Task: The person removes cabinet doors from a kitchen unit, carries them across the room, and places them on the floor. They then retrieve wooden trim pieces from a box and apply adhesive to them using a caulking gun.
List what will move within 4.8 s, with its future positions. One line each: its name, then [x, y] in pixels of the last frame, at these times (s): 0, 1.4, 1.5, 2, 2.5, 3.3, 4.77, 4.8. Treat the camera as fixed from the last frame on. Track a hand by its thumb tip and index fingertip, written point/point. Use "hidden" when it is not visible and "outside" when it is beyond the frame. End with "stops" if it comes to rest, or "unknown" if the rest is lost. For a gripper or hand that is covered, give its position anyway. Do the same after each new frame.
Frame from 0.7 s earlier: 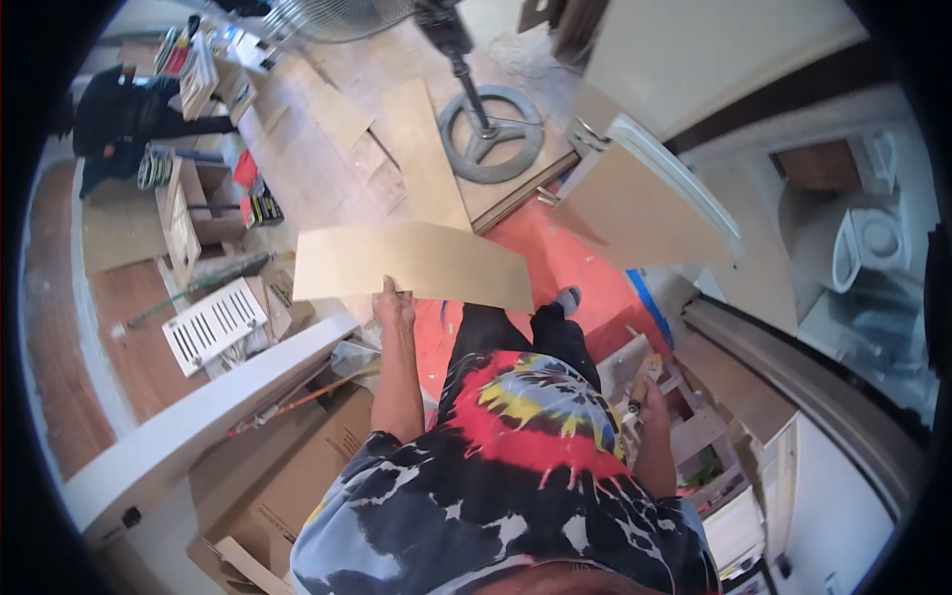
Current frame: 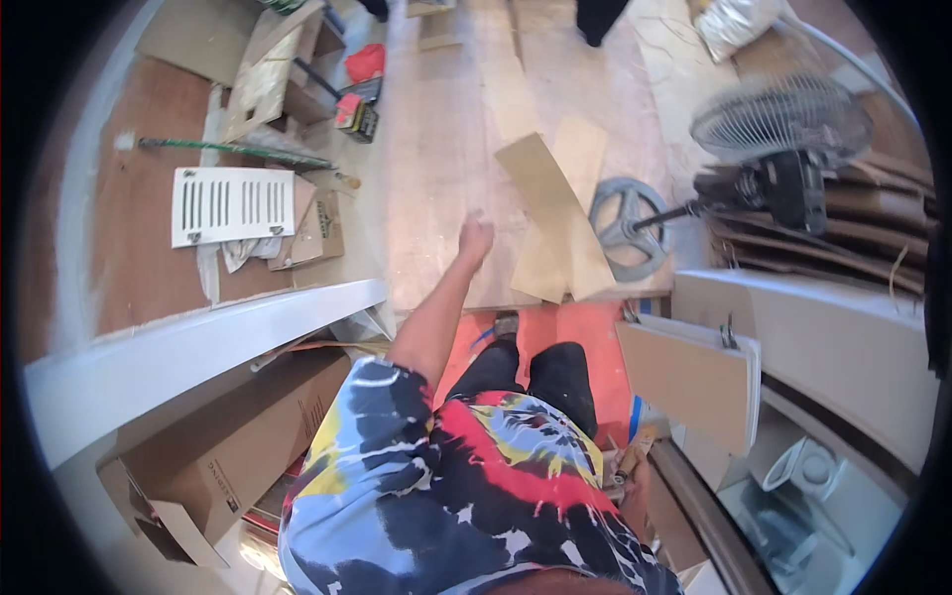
thin plywood sheet: [558, 213] [540, 62] [540, 62] hidden hidden hidden hidden hidden
small amber bottle-shaped tool with dark end: [637, 451] [544, 104] [545, 80] outside [687, 10] outside [763, 27] [762, 27]
left hand: [486, 227]/[477, 222] [359, 188]/[358, 192] [364, 160]/[364, 164] outside/[506, 16] [687, 8]/[688, 15] [711, 13]/[703, 11] [768, 40]/[762, 37] [768, 39]/[761, 37]
right hand: [638, 446]/[625, 447] [534, 96]/[532, 113] [539, 68]/[536, 89] outside/[558, 1] outside/[702, 11] [779, 142]/[771, 142] [852, 156]/[854, 155] [851, 157]/[852, 157]

